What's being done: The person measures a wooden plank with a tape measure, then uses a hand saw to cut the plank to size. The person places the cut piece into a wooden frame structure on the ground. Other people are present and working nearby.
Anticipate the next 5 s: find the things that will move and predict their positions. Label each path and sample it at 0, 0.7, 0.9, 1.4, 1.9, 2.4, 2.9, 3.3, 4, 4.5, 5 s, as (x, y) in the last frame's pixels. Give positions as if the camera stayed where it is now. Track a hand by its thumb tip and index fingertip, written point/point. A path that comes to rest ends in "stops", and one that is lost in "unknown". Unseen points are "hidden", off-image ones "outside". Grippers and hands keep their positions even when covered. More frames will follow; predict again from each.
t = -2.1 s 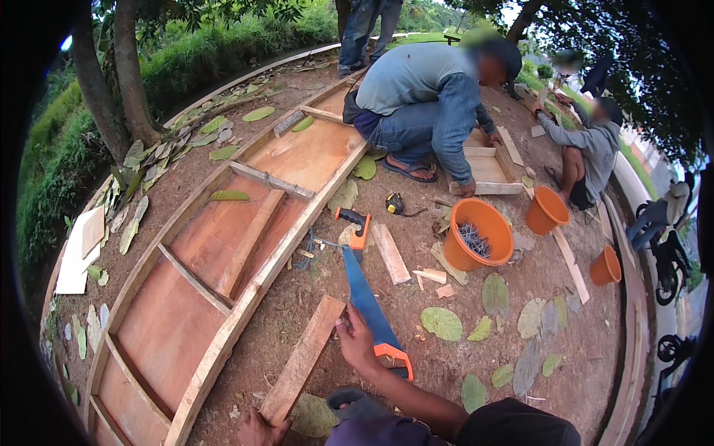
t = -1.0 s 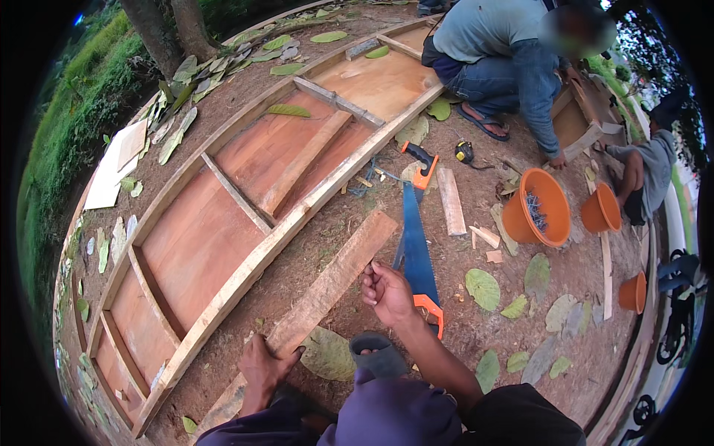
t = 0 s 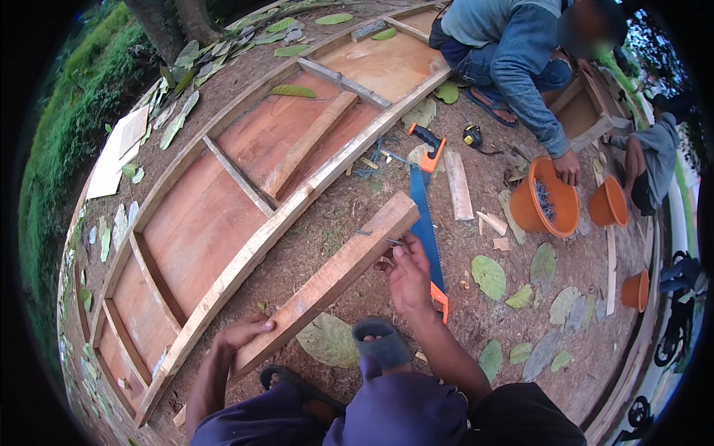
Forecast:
long wooden plank: (303, 307) (316, 311) (315, 311) (264, 342) (248, 347) (262, 359) (257, 365) (291, 335) (303, 327) (276, 314) (258, 300)
left hand: (271, 322)/(278, 332) (295, 336)/(281, 310) (305, 348)/(275, 310) (225, 370)/(223, 369) (204, 391)/(228, 373) (218, 406)/(219, 374) (209, 408)/(207, 376) (204, 408)/(204, 384) (200, 402)/(206, 384) (205, 407)/(213, 391) (209, 384)/(228, 382)
right hand: (399, 246)/(395, 232) (394, 259)/(399, 245) (395, 256)/(400, 243) (401, 237)/(401, 225) (406, 218)/(402, 206) (432, 237)/(417, 214) (425, 252)/(418, 238) (411, 254)/(406, 247) (411, 252)/(407, 247) (368, 214)/(365, 217) (318, 221)/(319, 214)

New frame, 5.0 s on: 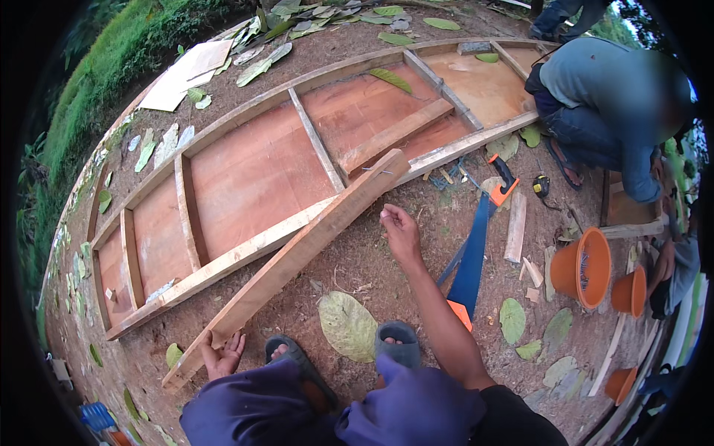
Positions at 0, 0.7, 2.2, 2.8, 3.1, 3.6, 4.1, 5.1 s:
long wooden plank: (286, 265) (305, 243) (308, 244) (293, 279) (287, 265) (247, 199) (267, 12) outside
wide blue hand saw with orange handle: (470, 271) (475, 270) (467, 274) (470, 316) (506, 370) (501, 377) (567, 118) outside
left hand: (205, 330)/(224, 334) (239, 290)/(238, 285) (258, 286)/(241, 298) (259, 286)/(249, 299) (247, 258)/(235, 285) (151, 189)/(133, 239) (251, 0)/(231, 33) outside
right hand: (382, 212)/(384, 206) (461, 299)/(468, 294) (450, 334)/(472, 327) (470, 378)/(485, 375) (517, 440)/(535, 431) (475, 445)/outside (579, 174)/(582, 220) outside

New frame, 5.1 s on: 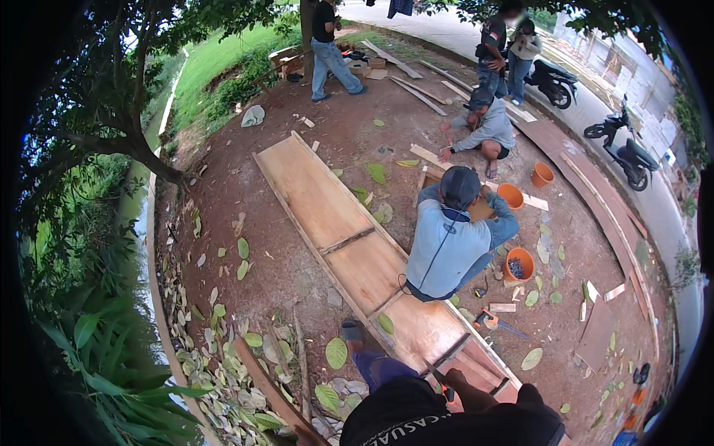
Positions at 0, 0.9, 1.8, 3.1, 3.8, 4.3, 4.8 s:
long wooden plank: (278, 400) (234, 272) (305, 242) (303, 250) stops
wide blue hand saw with orange handle: (446, 392) (334, 258) (332, 248) stops
short wooden plank: (477, 369) (477, 369) (477, 369) (478, 371) (450, 385) (384, 361) (297, 217)
left hand: (295, 420)/(300, 426) (231, 278)/(231, 296) (291, 247)/(285, 251) (290, 325)/(280, 329) (281, 338)/(275, 349) (275, 319)/(274, 331) (239, 307)/(241, 305)
right hand: (440, 381)/(446, 381) (335, 269)/(338, 273) (270, 337)/(267, 345) (462, 358)/(459, 374) (436, 394)/(433, 397) (370, 369)/(383, 378) (309, 232)/(316, 243)

